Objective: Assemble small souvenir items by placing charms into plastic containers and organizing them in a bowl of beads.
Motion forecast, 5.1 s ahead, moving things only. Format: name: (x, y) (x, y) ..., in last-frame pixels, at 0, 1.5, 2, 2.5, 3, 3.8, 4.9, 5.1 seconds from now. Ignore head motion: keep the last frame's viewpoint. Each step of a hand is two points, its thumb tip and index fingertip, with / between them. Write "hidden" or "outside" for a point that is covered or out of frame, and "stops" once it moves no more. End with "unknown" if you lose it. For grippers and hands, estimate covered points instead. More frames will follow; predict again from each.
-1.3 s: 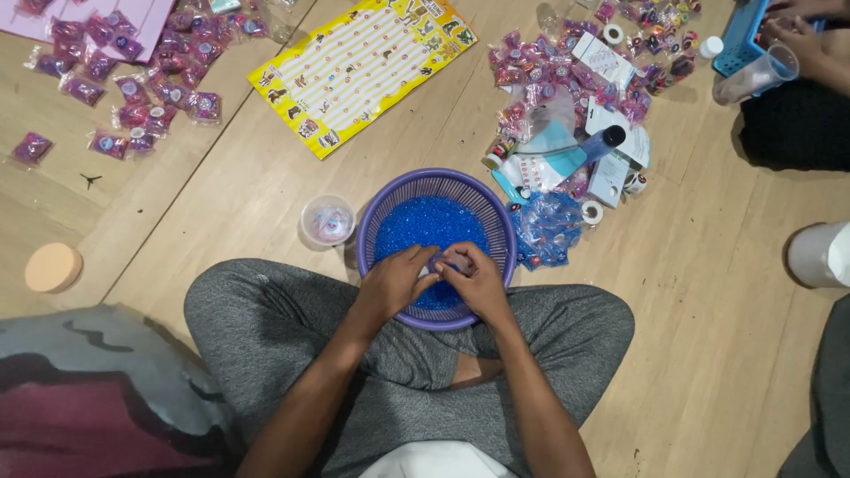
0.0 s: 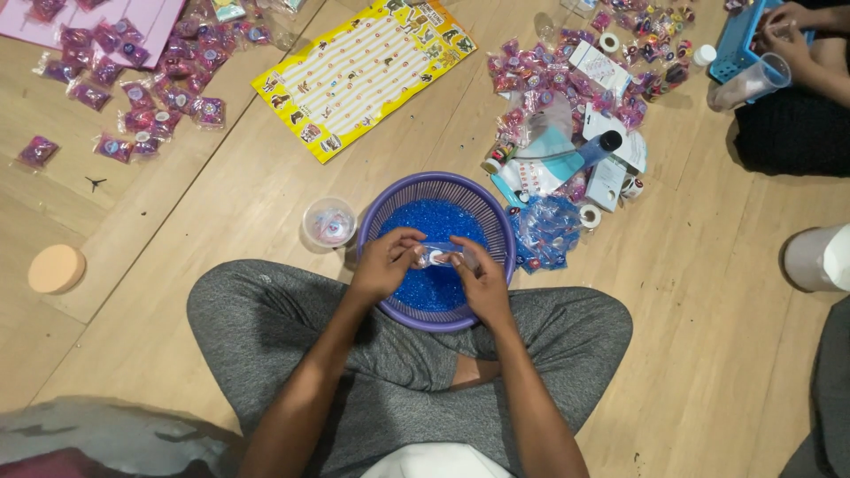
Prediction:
small translucent plastic scoop: hidden hidden (443, 248) hidden hidden (432, 280) (440, 265) (441, 266)
left hand: (418, 250)/(423, 236) (433, 283)/(438, 254) (432, 259)/(425, 236) (437, 267)/(429, 237) (436, 267)/(429, 239) (428, 255)/(426, 232) (436, 277)/(435, 254) (435, 275)/(434, 256)
right hand: (453, 260)/(450, 235) (436, 281)/(432, 244) (458, 256)/(447, 248) (447, 286)/(442, 274) (439, 297)/(438, 292) (441, 279)/(443, 277) (453, 263)/(446, 259) (454, 265)/(444, 258)

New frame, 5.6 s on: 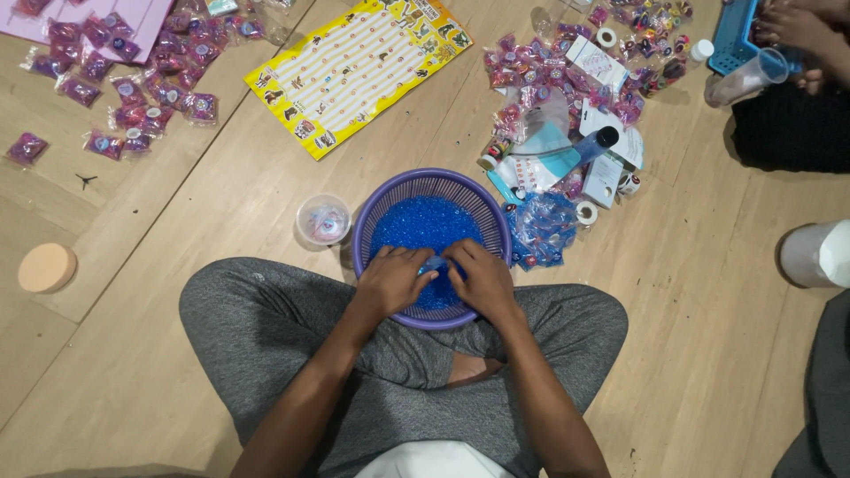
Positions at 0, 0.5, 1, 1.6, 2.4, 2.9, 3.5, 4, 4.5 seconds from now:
left hand: (432, 274)/(433, 253) (433, 269)/(430, 250) (431, 271)/(430, 253) (430, 277)/(430, 256) (423, 262)/(420, 244) (423, 257)/(419, 240) (426, 258)/(419, 239) (429, 267)/(422, 246) (429, 276)/(424, 254)

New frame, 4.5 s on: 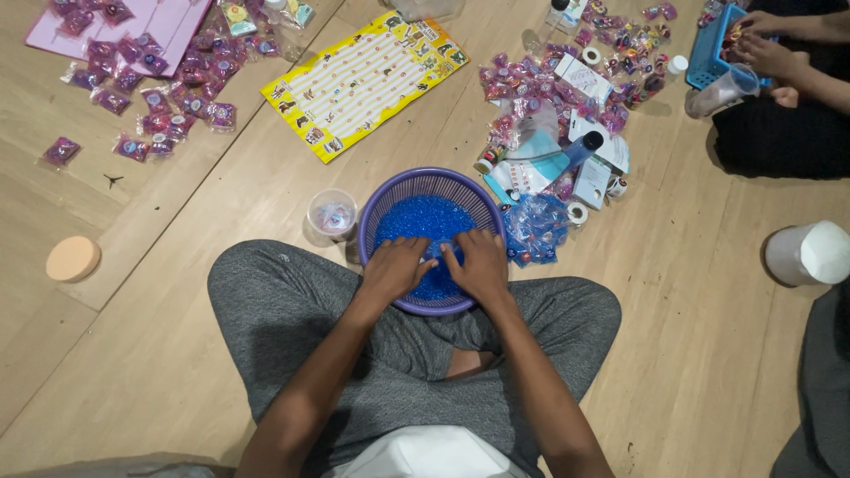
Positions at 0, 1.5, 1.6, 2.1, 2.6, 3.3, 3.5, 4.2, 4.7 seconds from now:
right hand: (445, 247)/(454, 246) (458, 240)/(455, 232) (451, 242)/(451, 236) (452, 257)/(449, 249) (447, 267)/(447, 266) (458, 247)/(454, 243) (455, 246)/(449, 242) stops

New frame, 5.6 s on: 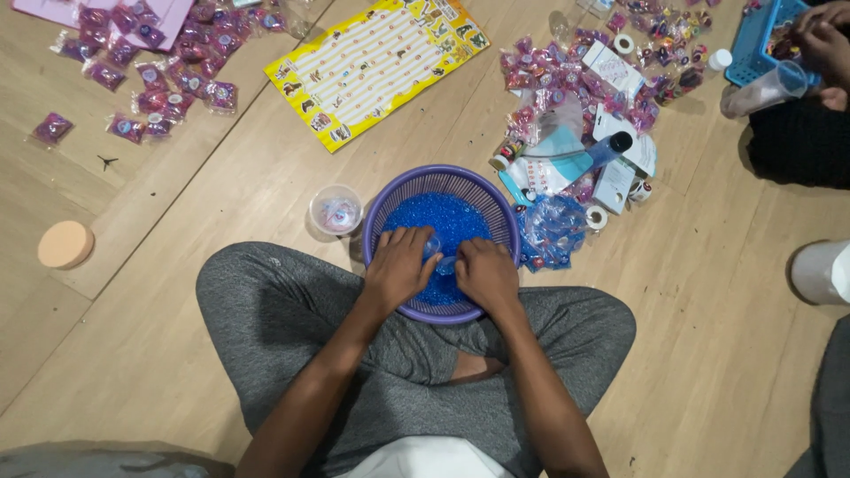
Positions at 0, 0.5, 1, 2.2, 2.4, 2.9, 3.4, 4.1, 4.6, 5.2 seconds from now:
small clear plastic bag with round charm: (432, 247) (429, 246) (431, 243) (433, 253) (433, 255) (428, 246) (420, 232) (422, 233) (427, 240) (431, 243)
small translucent plastic scoop: (448, 266) (447, 260) (456, 251) (448, 243) (452, 234) hidden hidden hidden hidden hidden
left hand: (439, 254)/(432, 232) (436, 250)/(431, 233) (438, 248)/(433, 235) (441, 263)/(432, 251) (445, 263)/(433, 250) (443, 252)/(429, 226) (436, 238)/(426, 218) (436, 240)/(418, 213) (438, 245)/(429, 231) (440, 251)/(434, 237)
right hand: (460, 263)/(462, 261) (461, 258)/(462, 258) (473, 252)/(473, 251) (462, 248)/(460, 241) (467, 246)/(466, 237) (461, 267)/(454, 263) (469, 243)/(469, 228) (451, 270)/(436, 266) (475, 234)/(462, 218) (454, 256)/(449, 247)

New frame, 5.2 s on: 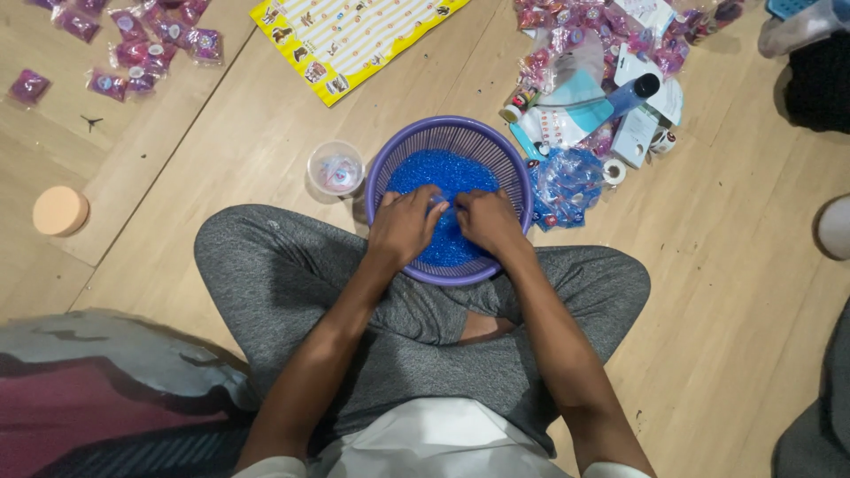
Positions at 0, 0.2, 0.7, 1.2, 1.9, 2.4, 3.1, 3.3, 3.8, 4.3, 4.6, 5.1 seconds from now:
small clear plastic bag with round charm: (436, 200) (437, 200) (442, 210) (441, 208) (441, 215) (438, 212) (438, 212) (438, 215) stops
small translucent plastic scoop: hidden (453, 217) (459, 195) (462, 192) hidden hidden (455, 207) (464, 198) (452, 210) (452, 210) (454, 208) hidden
left hand: (444, 208)/(438, 193) (444, 208)/(437, 194) (453, 218)/(441, 197) (449, 215)/(445, 200) (451, 225)/(445, 206) (446, 219)/(441, 204) (445, 216)/(441, 205) (450, 222)/(438, 208) stops
right hand: (460, 214)/(454, 205) (462, 212)/(458, 211) (477, 199)/(471, 192) (479, 200)/(470, 188) (466, 230)/(462, 225) (458, 239)/(453, 234) (470, 216)/(463, 203) (477, 206)/(474, 193) (464, 216)/(460, 203) (463, 217)/(460, 206) (465, 216)/(464, 205) (464, 232)/(456, 231)

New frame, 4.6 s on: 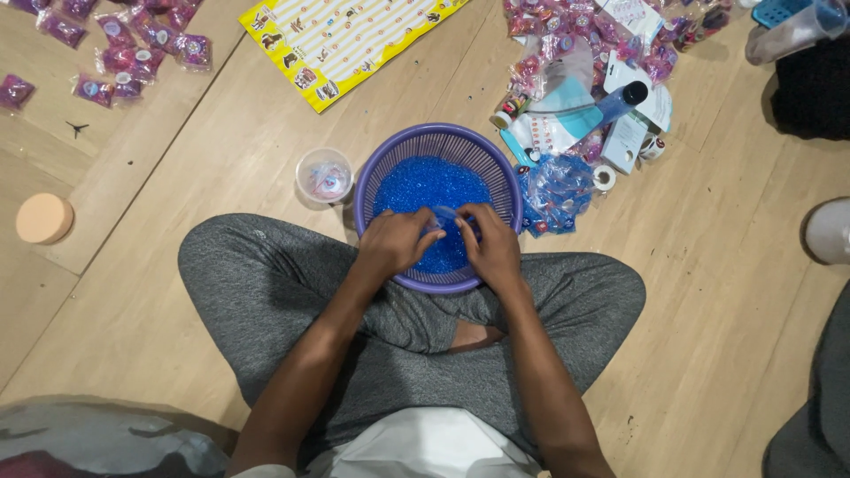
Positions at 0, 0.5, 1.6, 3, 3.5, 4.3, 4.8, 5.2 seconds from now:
right hand: (458, 222)/(456, 212) (457, 237)/(449, 237) (453, 223)/(450, 211) (468, 223)/(458, 215) (456, 222)/(450, 214) (458, 224)/(455, 215) (453, 238)/(451, 238) (448, 251)/(448, 250)

